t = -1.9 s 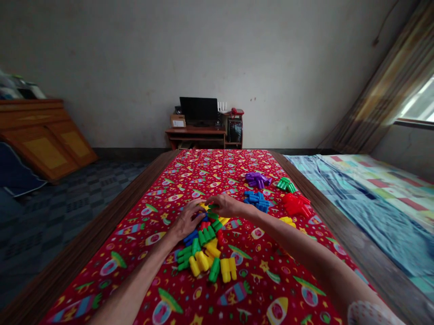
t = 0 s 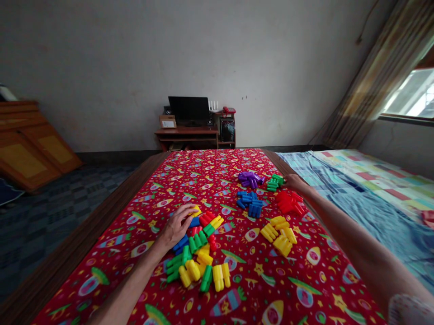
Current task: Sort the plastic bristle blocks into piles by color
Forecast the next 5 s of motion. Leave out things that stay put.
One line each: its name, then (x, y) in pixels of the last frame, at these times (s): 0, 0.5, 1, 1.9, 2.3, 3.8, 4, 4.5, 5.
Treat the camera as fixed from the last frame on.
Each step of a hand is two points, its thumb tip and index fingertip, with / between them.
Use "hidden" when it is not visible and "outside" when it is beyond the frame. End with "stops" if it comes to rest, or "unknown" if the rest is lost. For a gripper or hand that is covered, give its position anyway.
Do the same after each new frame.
green plastic block: (208, 230) (208, 230) (208, 230) (208, 230) hidden (281, 174) (279, 174) hidden hidden
green plastic block: (197, 241) (197, 241) (197, 241) (197, 241) (197, 241) (197, 241) (197, 241) (195, 248) (212, 227)
left hand: (191, 216)/(198, 213) (192, 216)/(198, 213) (192, 215)/(198, 213) (191, 216)/(198, 212) (189, 215)/(196, 206) (206, 220)/(213, 220) (204, 217)/(210, 218) (187, 215)/(194, 208) (187, 214)/(194, 209)
right hand: (282, 186)/(283, 185) (273, 190)/(271, 183) (272, 178)/(273, 176) unknown

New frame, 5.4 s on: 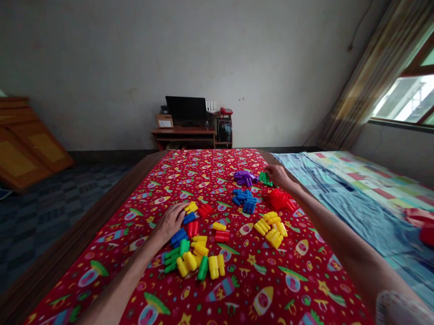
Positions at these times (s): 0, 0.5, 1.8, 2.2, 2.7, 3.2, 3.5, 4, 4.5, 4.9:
green plastic block: (264, 177) (275, 169) hidden hidden hidden hidden hidden hidden hidden hidden
green plastic block: (203, 268) (203, 268) (204, 277) (210, 229) (267, 175) (273, 171) (273, 174) hidden hidden hidden
green plastic block: (184, 247) (184, 247) (184, 248) (187, 222) (181, 230) (186, 226) (187, 222) (217, 209) (269, 167) (270, 174)
green plastic block: (172, 260) (172, 260) (171, 269) (179, 232) (190, 233) (191, 233) stops
left hand: (184, 211)/(190, 206) (183, 212)/(188, 206) (174, 275)/(185, 249) (182, 230)/(188, 221) (185, 221)/(187, 213) (187, 219)/(185, 212) (187, 218)/(185, 211) (219, 210)/(218, 201) (202, 206)/(207, 204) (200, 206)/(205, 205)
right hand: (266, 172)/(263, 175) (278, 168)/(274, 169) (210, 284)/(199, 273) (209, 236)/(205, 234) (271, 177)/(269, 182) (273, 171)/(271, 171) (273, 167)/(271, 168) (222, 218)/(222, 218) (271, 168)/(271, 174) (275, 171)/(276, 178)

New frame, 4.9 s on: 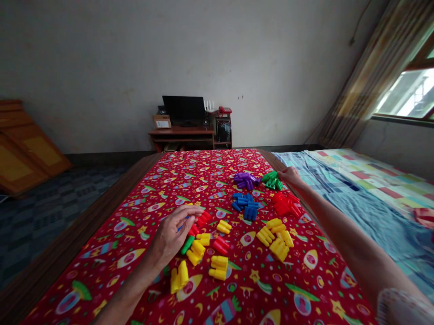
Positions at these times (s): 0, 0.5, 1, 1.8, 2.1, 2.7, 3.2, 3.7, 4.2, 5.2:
green plastic block: (187, 245) (187, 246) (185, 245) (283, 171) (285, 181) (282, 183) hidden hidden hidden hidden
red plastic block: (203, 219) (203, 219) (203, 219) (203, 219) (203, 219) (203, 219) (203, 219) (205, 223) (252, 193) (281, 197)
yellow plastic block: (187, 210) (187, 210) (187, 210) (187, 210) (187, 210) (187, 210) (187, 210) (199, 211) (201, 214) (201, 214)
blue plastic block: (188, 219) (188, 219) (188, 219) (188, 219) (188, 219) (188, 219) (188, 219) (187, 224) (185, 225) (182, 230)
left hand: (195, 216)/(202, 215) (190, 233)/(196, 224) (184, 233)/(192, 228) (184, 230)/(188, 227) (185, 230)/(188, 228) (185, 230)/(188, 227) (177, 216)/(182, 213) (193, 223)/(196, 218) (197, 232)/(201, 225) (203, 228)/(201, 218)
right hand: (277, 173)/(279, 179) (261, 178)/(262, 186) (191, 250)/(185, 243) (285, 171)/(289, 179) (286, 179)/(291, 187) (283, 185)/(283, 189) (269, 171)/(263, 174) (202, 231)/(200, 223) (250, 200)/(244, 191) (279, 183)/(277, 191)

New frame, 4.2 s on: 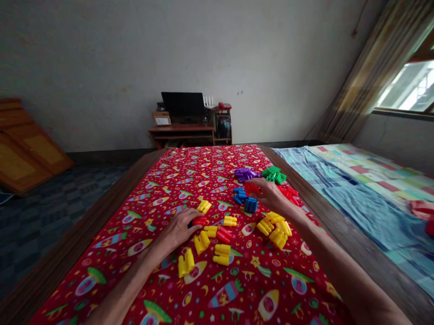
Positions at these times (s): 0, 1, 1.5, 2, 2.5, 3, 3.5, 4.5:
red plastic block: (252, 187) (280, 190) hidden hidden hidden hidden hidden hidden
red plastic block: (199, 221) (203, 217) (252, 195) (283, 190) hidden hidden hidden hidden
red plastic block: (224, 235) (224, 235) (224, 235) (224, 235) (224, 235) (239, 213) (293, 197) hidden
yellow plastic block: (210, 231) (210, 231) (210, 231) (210, 231) (211, 232) (211, 230) (210, 230) (246, 197)
yellow plastic block: (201, 242) (201, 242) (201, 242) (201, 242) (205, 242) (208, 241) (208, 240) (208, 230)
left hand: (200, 224)/(203, 217) (206, 219)/(204, 211) (215, 218)/(215, 220) (207, 218)/(211, 221) (207, 240)/(213, 230) (207, 234)/(214, 225) (206, 231)/(214, 228) (211, 233)/(219, 221)
right hand: (250, 193)/(244, 185) (278, 177)/(276, 185) (254, 199)/(249, 195) (287, 185)/(287, 188) (232, 233)/(226, 235) (242, 219)/(236, 208) (292, 199)/(291, 196) (252, 200)/(245, 196)

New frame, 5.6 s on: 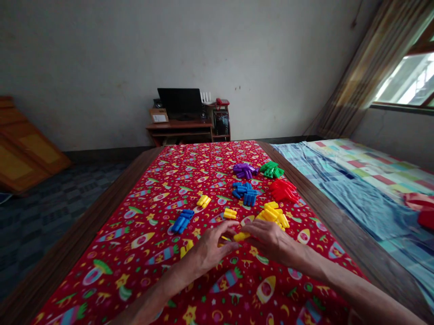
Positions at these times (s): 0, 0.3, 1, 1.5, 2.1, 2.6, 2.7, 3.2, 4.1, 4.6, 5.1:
yellow plastic block: (239, 237) (271, 213) (265, 199) (266, 199) (274, 207) hidden hidden hidden hidden hidden hidden
blue plastic block: (187, 215) (188, 214) (200, 213) (210, 218) (210, 219) (227, 223) (228, 220) (247, 185) hidden hidden hidden
blue plastic block: (180, 226) (184, 223) (193, 218) (200, 222) (199, 223) (210, 227) (211, 230) (211, 223) (247, 183) (243, 186) hidden
left hand: (239, 247)/(240, 227) (195, 213)/(198, 205) (202, 216)/(201, 213) (208, 217)/(207, 220) (208, 217)/(206, 222) (223, 223)/(222, 227) (226, 226)/(225, 230) (208, 226)/(218, 207) (212, 215)/(217, 211) (203, 214)/(208, 209) (204, 216)/(210, 206)
right hand: (248, 240)/(235, 233) (278, 218)/(271, 211) (247, 217)/(247, 223) (269, 202)/(267, 201) (278, 215)/(278, 221) (238, 232)/(229, 223) (231, 229)/(224, 225) (248, 184)/(246, 186) (247, 191)/(245, 180) (241, 195)/(239, 196) (216, 249)/(214, 245)

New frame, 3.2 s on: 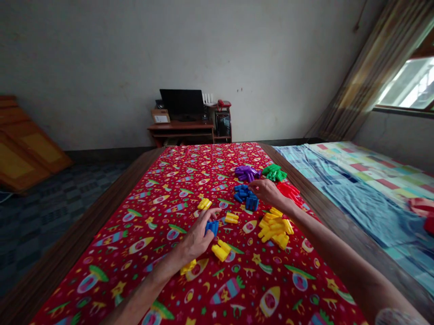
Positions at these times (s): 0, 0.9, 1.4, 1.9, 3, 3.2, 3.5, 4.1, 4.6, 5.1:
yellow plastic block: (205, 205) (205, 205) (205, 205) (206, 212) (226, 232) (228, 233) (230, 237) (288, 208) (297, 212) (298, 209)
yellow plastic block: (221, 250) (221, 250) (221, 250) (218, 255) (282, 215) (281, 215) hidden hidden hidden hidden
yellow plastic block: (189, 265) (189, 265) (189, 265) (189, 265) (189, 265) (189, 265) hidden hidden hidden (194, 257)
blue plastic block: (212, 227) (249, 186) (246, 190) hidden hidden hidden hidden hidden hidden hidden
left hand: (209, 230)/(219, 210) (213, 219)/(219, 215) (204, 217)/(209, 213) (204, 219)/(211, 210) (225, 227)/(226, 223) (226, 229)/(227, 224) (228, 232)/(230, 227) (230, 234)/(236, 237) (223, 229)/(230, 233) (197, 261)/(208, 240)
right hand: (250, 188)/(249, 189) (249, 194)/(248, 183) (244, 199)/(241, 199) (217, 255)/(215, 251) (291, 212)/(299, 224) (287, 211)/(293, 223) (269, 216)/(272, 225) (286, 211)/(282, 206) (302, 213)/(296, 209) (302, 210)/(296, 207)

